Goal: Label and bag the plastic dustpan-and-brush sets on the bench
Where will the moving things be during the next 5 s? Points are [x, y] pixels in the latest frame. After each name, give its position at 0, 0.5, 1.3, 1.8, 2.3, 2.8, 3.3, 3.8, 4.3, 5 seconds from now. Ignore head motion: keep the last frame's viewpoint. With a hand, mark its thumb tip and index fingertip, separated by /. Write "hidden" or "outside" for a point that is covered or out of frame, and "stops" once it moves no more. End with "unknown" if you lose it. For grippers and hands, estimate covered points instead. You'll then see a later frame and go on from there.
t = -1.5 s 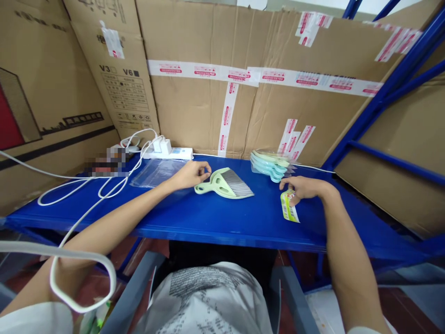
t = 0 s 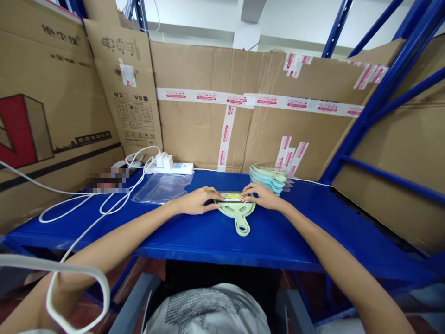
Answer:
green dustpan-and-brush set: [237, 208] [236, 208] [233, 207] [231, 205] [231, 204] [232, 203] [231, 201] [227, 202] [228, 215] [228, 201]
yellow-green label card: [234, 198] [233, 198] [230, 197] [229, 196] [229, 194] [229, 194] [228, 192] [225, 192] [231, 202] [238, 197]
left hand: [220, 207]/[226, 202] [220, 203]/[224, 199] [214, 203]/[218, 188] [213, 202]/[218, 189] [213, 201]/[218, 188] [213, 201]/[217, 186] [213, 200]/[216, 184] [216, 194]/[214, 180] [220, 204]/[224, 184] [200, 177]/[198, 171]
right hand: [242, 199]/[239, 196] [247, 195]/[242, 191] [248, 213]/[240, 187] [245, 211]/[238, 187] [244, 209]/[237, 187] [245, 208]/[239, 186] [245, 207]/[241, 183] [240, 211]/[241, 178] [239, 205]/[232, 197] [240, 206]/[231, 188]

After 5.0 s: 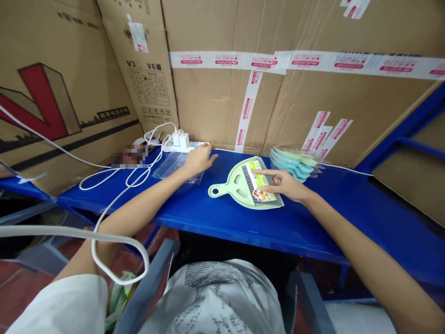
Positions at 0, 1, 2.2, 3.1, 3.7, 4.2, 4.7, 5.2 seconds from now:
green dustpan-and-brush set: [247, 184] [266, 162] [268, 183] [235, 184] [249, 166] stops
yellow-green label card: [259, 181] [277, 162] [278, 178] [249, 182] [264, 168] [262, 171] [262, 170] [258, 169]
clear plastic bag: [175, 167] [211, 181] [214, 211] [216, 189] [240, 167] [240, 170] [245, 169] [253, 169]
left hand: [218, 158]/[215, 151] [221, 176]/[223, 176] [229, 192]/[230, 191] [232, 162]/[234, 156] [231, 158]/[233, 159] [225, 156]/[234, 160] [225, 157]/[234, 158] [224, 155]/[231, 163]
right hand: [261, 190]/[251, 171] [274, 169]/[273, 151] [280, 186]/[269, 171] [248, 194]/[242, 172] [261, 176]/[262, 154] [260, 178]/[256, 161] [274, 161]/[268, 155] [276, 164]/[282, 151]

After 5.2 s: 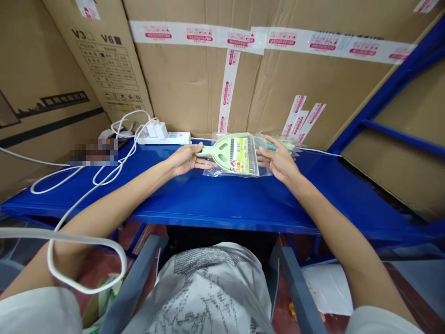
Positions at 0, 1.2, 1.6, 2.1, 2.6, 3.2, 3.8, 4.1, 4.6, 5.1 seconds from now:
green dustpan-and-brush set: [232, 154] hidden [278, 135] [269, 137] [276, 136] stops
clear plastic bag: [235, 155] hidden [278, 134] [269, 136] [276, 135] stops
left hand: [205, 143]/[213, 150] [204, 135]/[216, 149] [205, 137]/[214, 152] [210, 141]/[215, 155] [212, 160]/[213, 163] [214, 163]/[218, 162] [217, 169]/[225, 168] stops

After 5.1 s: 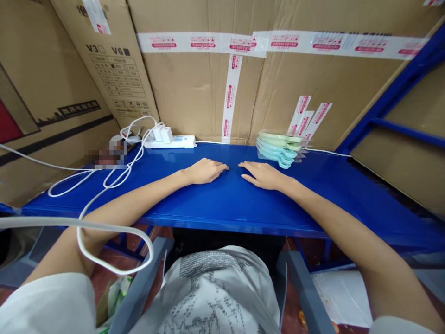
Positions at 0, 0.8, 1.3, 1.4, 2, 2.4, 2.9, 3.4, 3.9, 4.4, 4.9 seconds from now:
right hand: [242, 175]/[238, 166] [242, 175]/[238, 169] [242, 176]/[237, 170] [242, 176]/[237, 170] [242, 176]/[237, 170] [242, 176]/[237, 170] [242, 176]/[237, 170] [242, 176]/[237, 170] [242, 176]/[238, 170] [283, 142]/[290, 133] [299, 135]/[302, 138]

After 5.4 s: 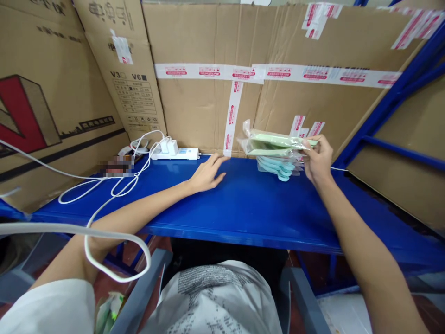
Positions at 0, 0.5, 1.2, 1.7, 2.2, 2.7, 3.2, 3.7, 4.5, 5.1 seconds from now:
green dustpan-and-brush set: [273, 139] [252, 152] [249, 158] [253, 162] [253, 163] [252, 164] [250, 162] [251, 168] [230, 191] [231, 193]
yellow-green label card: hidden [241, 150] [236, 157] [241, 161] [244, 163] [243, 164] [225, 165] [197, 142] [215, 160] [238, 180]
clear plastic bag: [270, 137] [248, 151] [245, 158] [249, 161] [249, 163] [249, 164] [247, 162] [244, 168] [227, 192] [227, 194]
bagged green dustpan-and-brush set: [271, 151] [252, 168] [251, 178] [254, 183] [254, 186] [253, 189] [248, 180] [249, 190] [235, 210] [235, 211]
left hand: [224, 173]/[230, 161] [222, 169]/[229, 163] [224, 175]/[233, 172] [225, 173]/[225, 175] [226, 175]/[227, 177] [226, 179]/[228, 180] [221, 172]/[222, 174] [205, 145]/[194, 130] [212, 166]/[213, 158] [231, 184]/[242, 170]
right hand: [301, 140]/[306, 142] [283, 151]/[287, 152] [279, 154]/[283, 154] [285, 154]/[288, 153] [282, 156]/[285, 154] [279, 157]/[281, 155] [277, 156]/[281, 156] [270, 162]/[275, 160] [257, 184]/[253, 178] [246, 180]/[239, 170]

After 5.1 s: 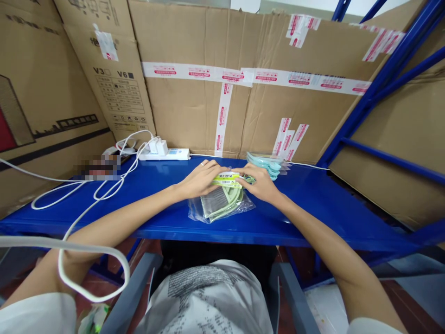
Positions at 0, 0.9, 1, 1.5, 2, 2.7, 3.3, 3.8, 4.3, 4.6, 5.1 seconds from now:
green dustpan-and-brush set: [222, 196] [222, 196] [222, 196] [222, 196] [222, 196] [222, 196] [222, 196] [221, 188] [229, 168] [223, 167] [213, 160]
yellow-green label card: [227, 179] [226, 171] [225, 171] [226, 169] [227, 173] [284, 178] [291, 204] [295, 206] stops
clear plastic bag: [219, 197] [219, 197] [219, 197] [219, 197] [219, 197] [219, 197] [219, 197] [217, 190] [225, 170] [220, 167] [210, 160]
left hand: [222, 184]/[231, 170] [212, 175]/[219, 165] [211, 175]/[218, 165] [216, 170]/[215, 161] [218, 172]/[215, 167] [212, 164]/[212, 163] [210, 166]/[211, 163] [197, 174]/[200, 173] [210, 162]/[204, 156] [208, 162]/[205, 155] [200, 158]/[197, 154]
right hand: [236, 179]/[229, 170] [241, 172]/[237, 166] [241, 172]/[238, 166] [244, 170]/[240, 166] [238, 179]/[238, 173] [284, 186]/[287, 177] [283, 193]/[294, 186] [239, 172]/[248, 180] [252, 158]/[253, 165] [249, 161]/[250, 162] [246, 161]/[244, 173]

